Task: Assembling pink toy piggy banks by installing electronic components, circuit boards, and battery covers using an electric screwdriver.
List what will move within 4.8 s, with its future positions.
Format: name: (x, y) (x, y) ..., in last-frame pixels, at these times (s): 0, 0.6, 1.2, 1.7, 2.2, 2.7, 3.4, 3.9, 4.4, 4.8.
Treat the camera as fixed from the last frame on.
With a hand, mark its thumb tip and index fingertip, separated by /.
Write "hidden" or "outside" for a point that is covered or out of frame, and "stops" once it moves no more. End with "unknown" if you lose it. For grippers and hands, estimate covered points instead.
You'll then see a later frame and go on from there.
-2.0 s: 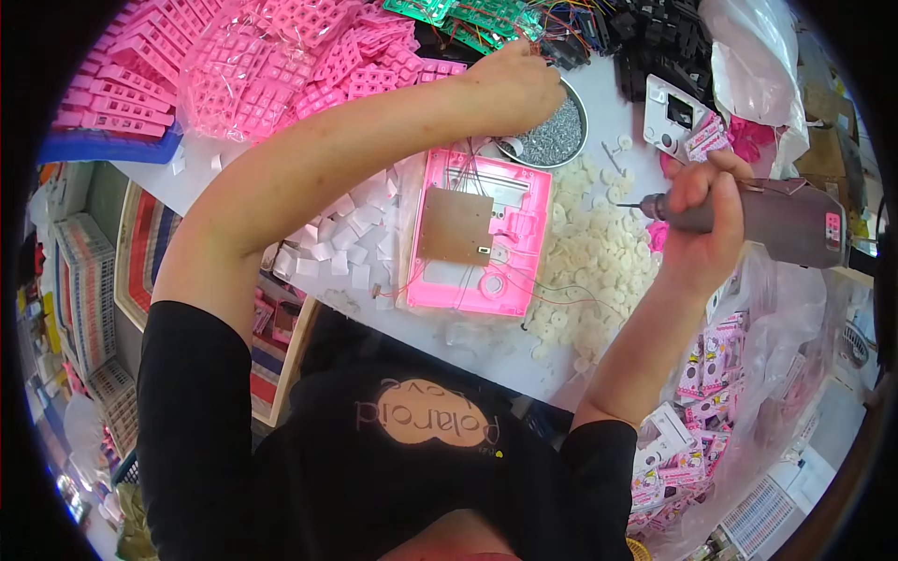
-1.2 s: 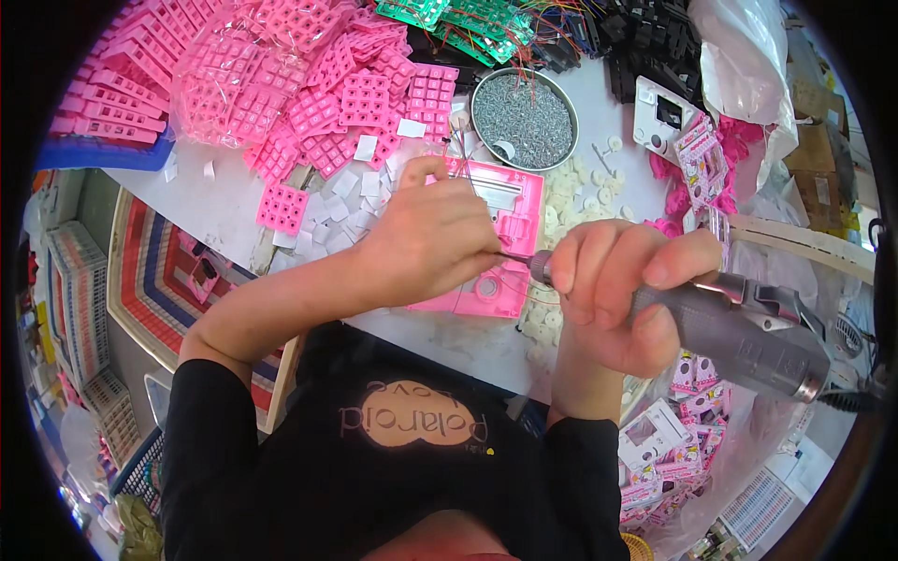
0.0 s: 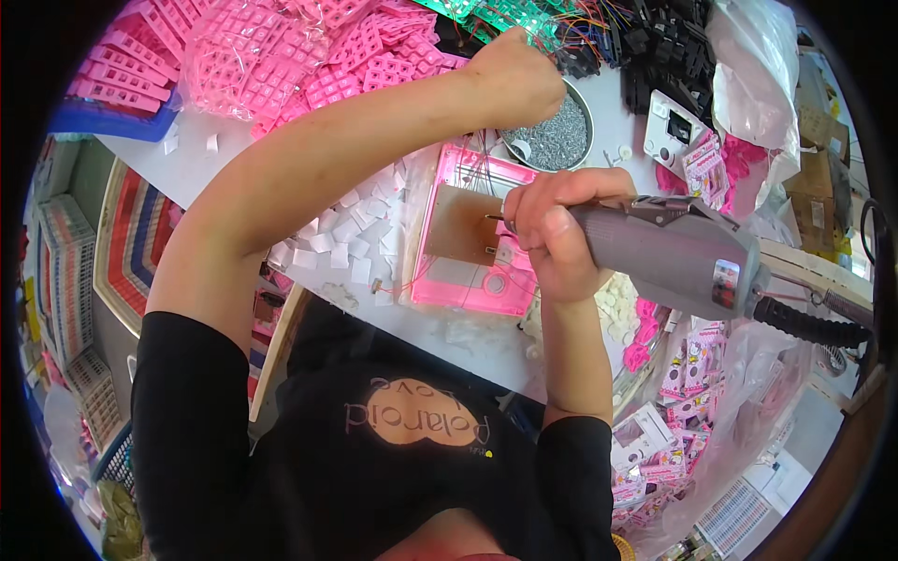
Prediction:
grey electric screwdriver: (645, 252) (623, 250) (675, 341) (681, 341) (680, 338) (689, 339) (664, 304) (601, 223) (661, 296) (624, 297)
left hand: (539, 101)/(528, 100) (446, 253)/(451, 241) (451, 268)/(457, 263) (451, 263)/(458, 260) (450, 262)/(455, 255) (450, 262)/(459, 255) (425, 242)/(437, 230) (407, 227)/(383, 232) (434, 243)/(435, 235) (430, 269)/(442, 244)
right hand: (544, 211)/(569, 184) (509, 202)/(541, 196) (590, 366)/(606, 301) (609, 370)/(625, 300) (601, 366)/(620, 289) (622, 380)/(639, 300) (549, 300)/(572, 237) (454, 184)/(485, 175) (513, 280)/(549, 235) (494, 278)/(525, 252)

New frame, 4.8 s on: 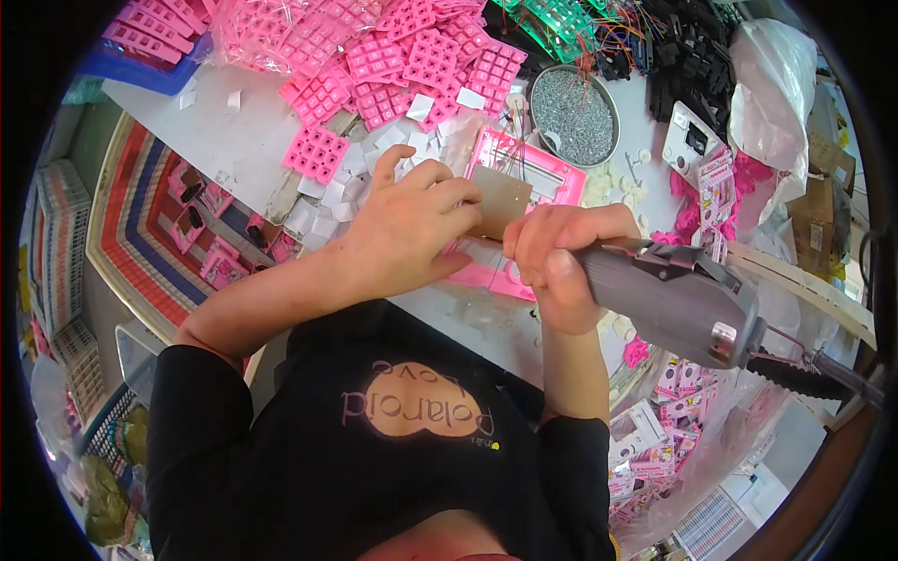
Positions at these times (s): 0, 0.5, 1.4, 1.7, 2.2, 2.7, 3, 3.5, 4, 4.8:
grey electric screwdriver: (648, 290) (633, 257) (802, 207) stops
small electronic component on thin wires: hidden hidden (487, 226) (487, 224) (491, 224) (498, 228) (483, 237) (475, 246) stops
left hand: (453, 249)/(471, 225) (454, 258)/(475, 234) (467, 233)/(480, 214) (479, 228)/(499, 204) (467, 227)/(471, 225) (483, 230)/(487, 230) (474, 233)/(481, 227) (465, 248)/(474, 237) (459, 143)/(454, 93) (457, 225)/(475, 210)
right hand: (543, 259)/(572, 236) (522, 246)/(543, 221) (499, 231)/(496, 219) (503, 230)/(501, 220) (508, 226)/(507, 219) (499, 246)/(512, 235) (489, 260)/(498, 248) (481, 270)/(478, 254) (486, 288)/(477, 266) (474, 292)/(472, 259)

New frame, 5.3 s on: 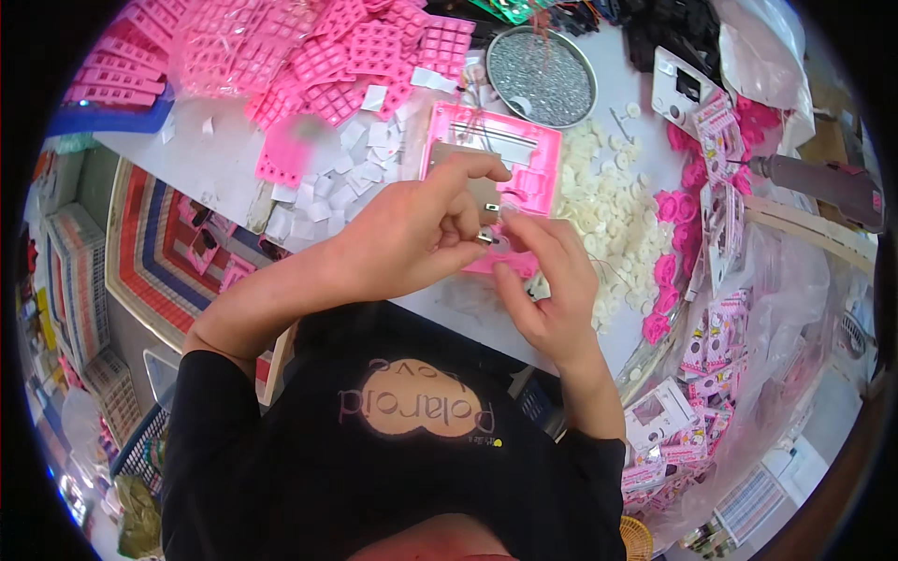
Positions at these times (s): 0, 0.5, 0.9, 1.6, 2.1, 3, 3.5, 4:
small electronic component on thin wires: (483, 237) (460, 231) (442, 226) stops
left hand: (470, 248)/(498, 179) (426, 254)/(444, 231) (461, 303)/(493, 280) (465, 297)/(511, 273) (457, 156)/(465, 140) (474, 118)/(459, 103) (488, 131)/(485, 116) (478, 148)/(507, 140)
right hand: (494, 265)/(500, 221) (517, 278)/(520, 264) (518, 279)/(524, 271) (528, 297)/(523, 259) (484, 135)/(500, 132) (449, 262)/(431, 243) (514, 137)/(512, 119) (512, 180)/(508, 157)

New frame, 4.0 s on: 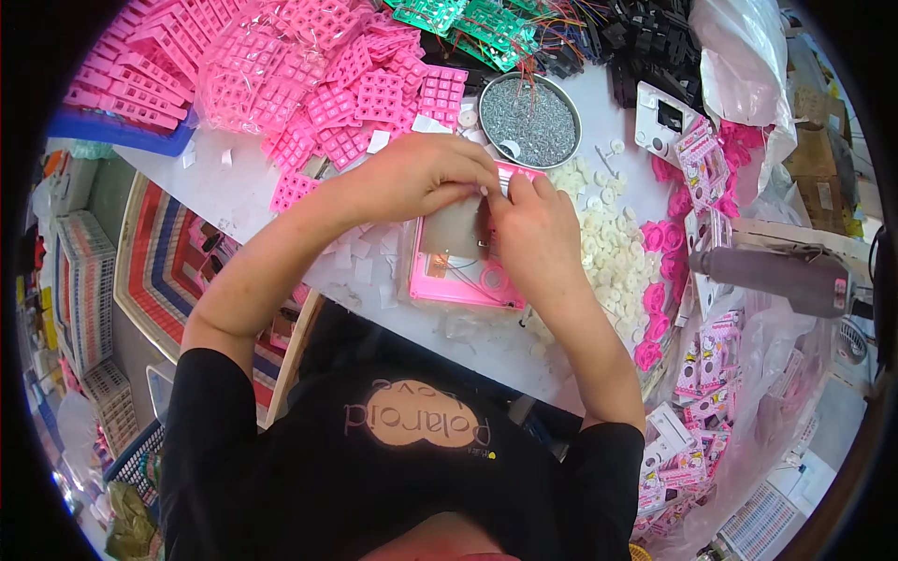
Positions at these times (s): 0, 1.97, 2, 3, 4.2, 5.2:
left hand: (469, 190)/(495, 182) (483, 183)/(491, 180) (482, 183)/(490, 182) (446, 137)/(434, 131) (455, 200)/(460, 194) (449, 201)/(451, 192)
right hand: (502, 218)/(498, 197) (512, 221)/(518, 216) (512, 220)/(517, 215) (503, 237)/(499, 208) (523, 213)/(521, 168) (590, 314)/(641, 277)

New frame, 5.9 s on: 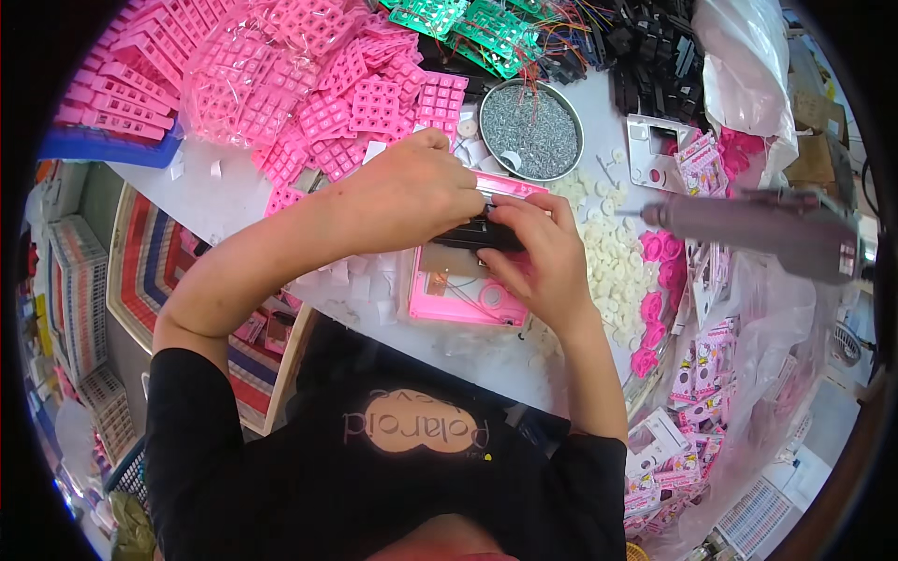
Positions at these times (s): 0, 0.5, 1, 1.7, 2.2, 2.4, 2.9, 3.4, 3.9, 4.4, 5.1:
grey electric screwdriver: (758, 229) (758, 229) (758, 229) (758, 229) (758, 229) (758, 229) (758, 229) (758, 229) (758, 229) (758, 229) (737, 225)
left hand: (456, 223)/(459, 212) (459, 225)/(454, 215) (472, 213)/(463, 201) (469, 218)/(460, 206) (445, 223)/(450, 211) (439, 224)/(445, 211) (454, 210)/(455, 198) (449, 222)/(451, 211) (462, 215)/(453, 205) (466, 215)/(463, 202) (526, 121)/(515, 112)
right hand: (491, 254)/(498, 215) (494, 256)/(490, 223) (499, 259)/(494, 218) (508, 266)/(512, 214) (498, 257)/(504, 215) (496, 257)/(501, 216) (475, 222)/(486, 192) (487, 250)/(491, 213) (490, 255)/(482, 224) (496, 273)/(493, 226) (694, 197)/(706, 155)

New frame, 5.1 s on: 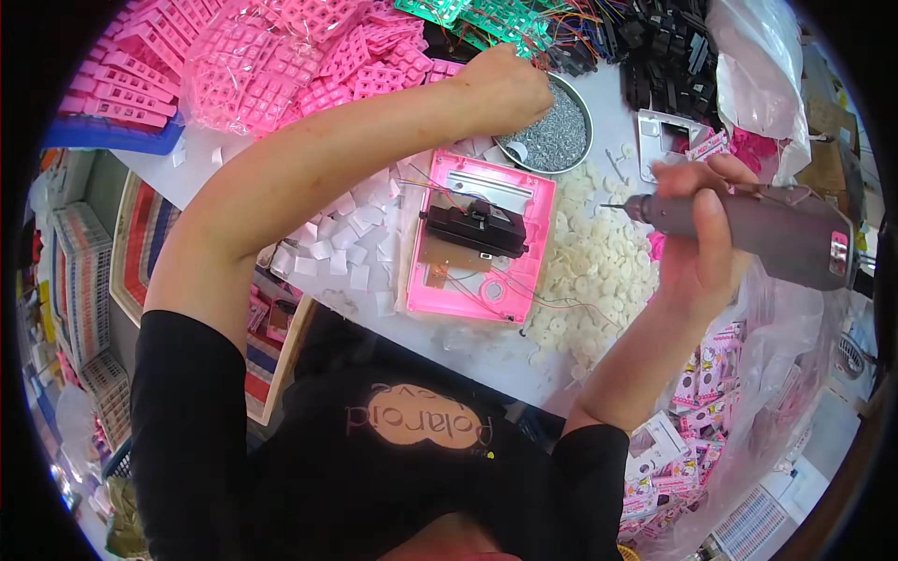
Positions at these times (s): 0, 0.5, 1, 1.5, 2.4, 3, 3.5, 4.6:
grey electric screwdriver: (751, 229) (709, 357) (707, 345) (697, 345) (649, 321) (767, 141) (767, 141) (738, 173)
black plastic roller module: (476, 229) (476, 229) (490, 233) (480, 232) (482, 233) (521, 198) (499, 184) (513, 189)
left hand: (536, 113)/(525, 104) (483, 254)/(493, 243) (475, 214)/(476, 193) (450, 239)/(465, 194) (449, 255)/(466, 217) (453, 248)/(442, 171) (455, 249)/(473, 182) (519, 158)/(516, 153)
right hand: (707, 195)/(720, 153) (675, 387)/(698, 319) (668, 355)/(678, 282) (649, 347)/(672, 280) (473, 265)/(502, 222) (529, 206)/(531, 186) (522, 211)/(528, 180) (669, 167)/(671, 89)

